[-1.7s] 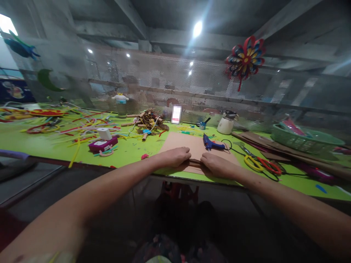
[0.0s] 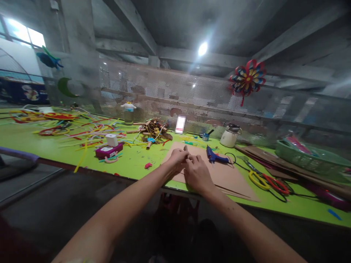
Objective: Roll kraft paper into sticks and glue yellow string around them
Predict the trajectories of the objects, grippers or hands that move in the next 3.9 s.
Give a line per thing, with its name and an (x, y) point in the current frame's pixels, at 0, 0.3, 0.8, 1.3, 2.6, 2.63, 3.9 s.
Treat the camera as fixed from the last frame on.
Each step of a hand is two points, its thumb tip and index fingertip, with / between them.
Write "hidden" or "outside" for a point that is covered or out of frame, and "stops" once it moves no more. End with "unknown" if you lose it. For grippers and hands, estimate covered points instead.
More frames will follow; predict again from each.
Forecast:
brown kraft paper roll: (185, 154) (188, 157) (200, 167) (201, 173) (202, 173) (201, 173) (196, 174)
left hand: (192, 153)/(187, 155) (190, 149)/(188, 156) (200, 167)/(200, 168) (198, 172)/(196, 175) (203, 173)/(200, 176) (203, 173)/(200, 176) (195, 175)/(193, 174)
right hand: (187, 169)/(185, 163) (193, 162)/(191, 159) (205, 170)/(203, 170) (206, 175)/(204, 177) (208, 175)/(207, 178) (207, 175)/(207, 178) (202, 178)/(202, 177)

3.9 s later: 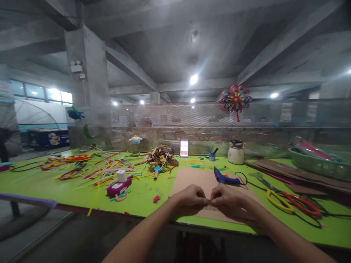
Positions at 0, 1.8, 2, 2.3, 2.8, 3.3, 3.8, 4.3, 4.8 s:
left hand: (207, 204)/(206, 203) (200, 206)/(203, 208) (195, 206)/(201, 209) (204, 203)/(206, 205) (206, 202)/(207, 203) (201, 203)/(207, 207) (203, 206)/(207, 206) (204, 205)/(205, 207) (205, 203)/(206, 204)
right hand: (214, 206)/(215, 205) (219, 205)/(218, 208) (223, 208)/(219, 209) (217, 202)/(221, 206) (212, 200)/(216, 204) (222, 206)/(220, 207) (226, 208)/(222, 209) (223, 209)/(222, 210) (218, 203)/(219, 205)

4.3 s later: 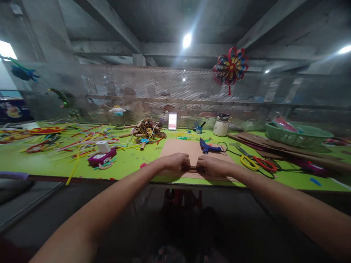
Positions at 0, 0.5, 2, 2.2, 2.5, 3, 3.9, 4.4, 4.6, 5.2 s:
brown kraft paper roll: (193, 167) (192, 167) (192, 157) (191, 155) (190, 157) (192, 153) (190, 162) (187, 157) (188, 158) (187, 164)
left hand: (185, 170)/(187, 171) (187, 168)/(188, 169) (192, 159)/(187, 164) unknown
right hand: (202, 172)/(201, 172) (198, 168)/(199, 169) (199, 159)/(195, 154) (195, 154)/(195, 155) (193, 153)/(197, 157) (201, 152)/(199, 147) (193, 157)/(191, 157) (186, 157)/(189, 162) (189, 159)/(191, 164) (190, 167)/(189, 167)

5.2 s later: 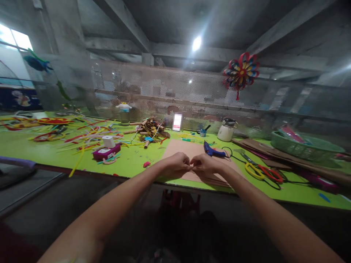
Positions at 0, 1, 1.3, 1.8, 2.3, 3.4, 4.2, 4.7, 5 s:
right hand: (194, 169)/(192, 170) (196, 171)/(196, 174) (199, 171)/(195, 174) (193, 169)/(196, 171) (198, 174)/(198, 175) (198, 172)/(199, 172) (199, 174)/(200, 174) (200, 172)/(199, 171) (201, 170)/(199, 172)

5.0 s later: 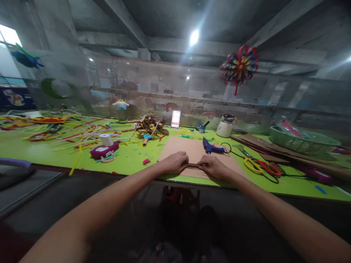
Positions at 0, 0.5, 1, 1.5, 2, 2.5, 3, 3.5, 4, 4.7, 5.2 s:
brown kraft paper roll: (192, 166) (193, 164) (192, 165) (192, 156) (194, 149) (193, 151) (193, 153) stops
left hand: (188, 164)/(187, 165) (189, 166)/(187, 167) (186, 168)/(186, 167) (197, 154)/(194, 162) (198, 149)/(195, 156) (196, 152)/(197, 156) (197, 153)/(198, 157) (196, 152)/(194, 157) (195, 154)/(193, 159) stops
right hand: (200, 166)/(198, 168) (199, 168)/(200, 169) (197, 171)/(198, 169) (203, 160)/(200, 160) (200, 149)/(198, 149) (198, 147)/(197, 149) (197, 149)/(196, 153) (198, 149)/(199, 152) (201, 149)/(202, 154) stops

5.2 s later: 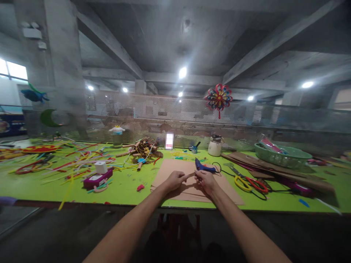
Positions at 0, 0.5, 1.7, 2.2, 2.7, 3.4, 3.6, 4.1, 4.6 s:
left hand: (189, 178)/(186, 183) (188, 177)/(185, 184) (190, 176)/(187, 182) (193, 177)/(191, 182) (191, 175)/(190, 180) (191, 175)/(188, 180) (190, 175)/(189, 179) (188, 176)/(187, 181) (187, 170)/(187, 169)

